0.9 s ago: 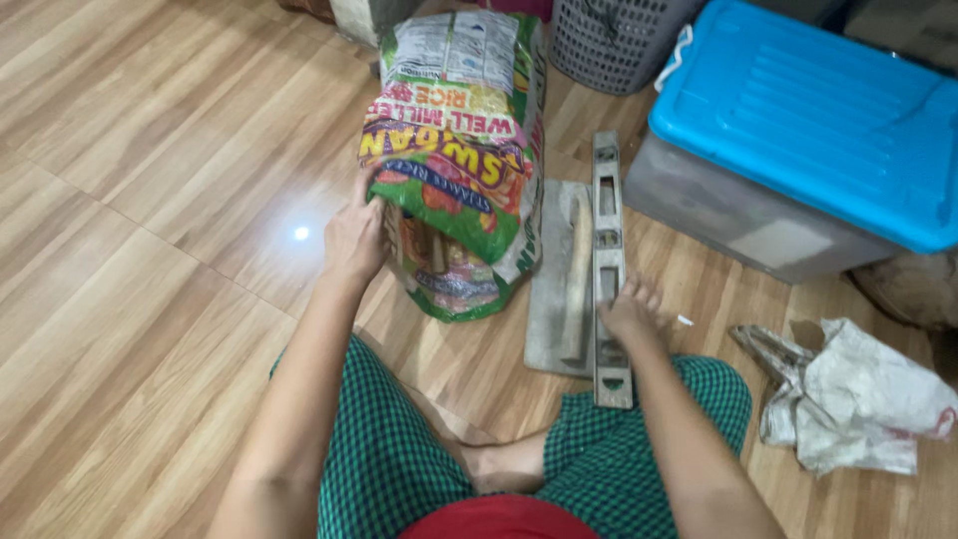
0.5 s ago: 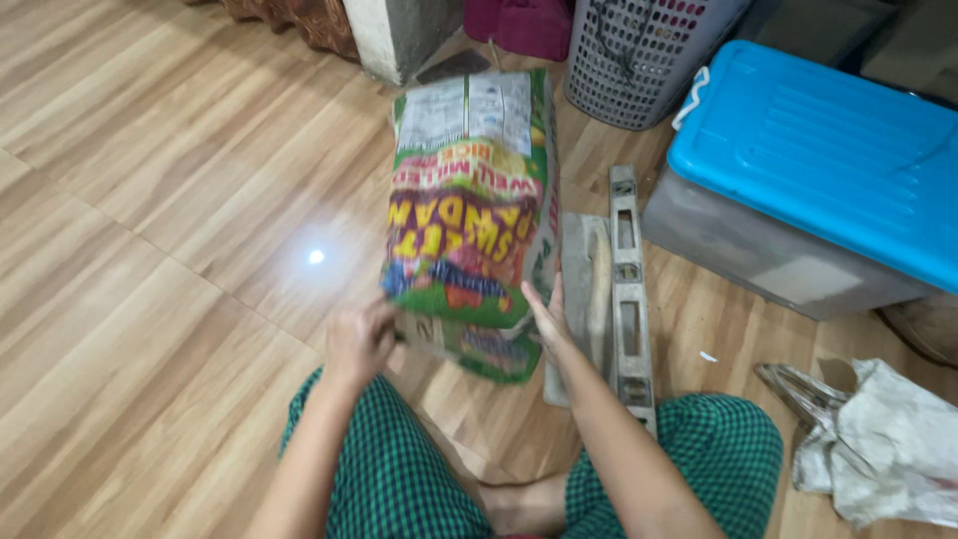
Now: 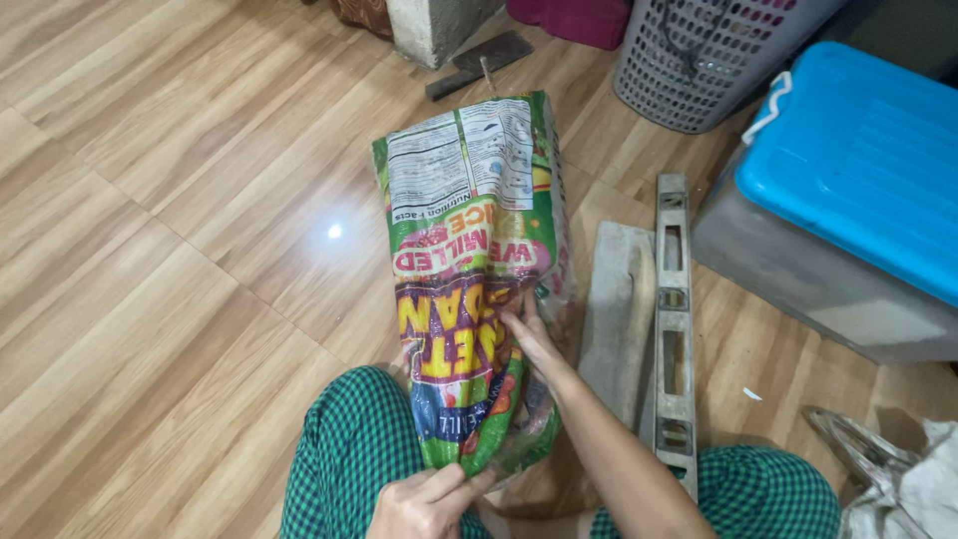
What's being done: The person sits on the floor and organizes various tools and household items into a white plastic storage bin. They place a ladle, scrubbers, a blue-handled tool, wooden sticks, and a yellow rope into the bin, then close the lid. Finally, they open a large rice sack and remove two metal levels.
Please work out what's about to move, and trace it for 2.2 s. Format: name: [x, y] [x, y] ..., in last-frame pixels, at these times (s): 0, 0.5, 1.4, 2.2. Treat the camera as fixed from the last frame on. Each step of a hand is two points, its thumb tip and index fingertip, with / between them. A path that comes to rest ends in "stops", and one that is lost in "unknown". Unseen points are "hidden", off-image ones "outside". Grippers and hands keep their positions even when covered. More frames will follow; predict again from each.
green printed rice sack: [473, 277] [449, 283] [536, 251] [510, 262]
left hand: [452, 507]/[484, 468] [430, 461]/[449, 432] [502, 337]/[532, 289] [469, 314]/[492, 254]
right hand: [500, 310]/[525, 278] [512, 321]/[527, 278] [479, 349]/[509, 325] outside

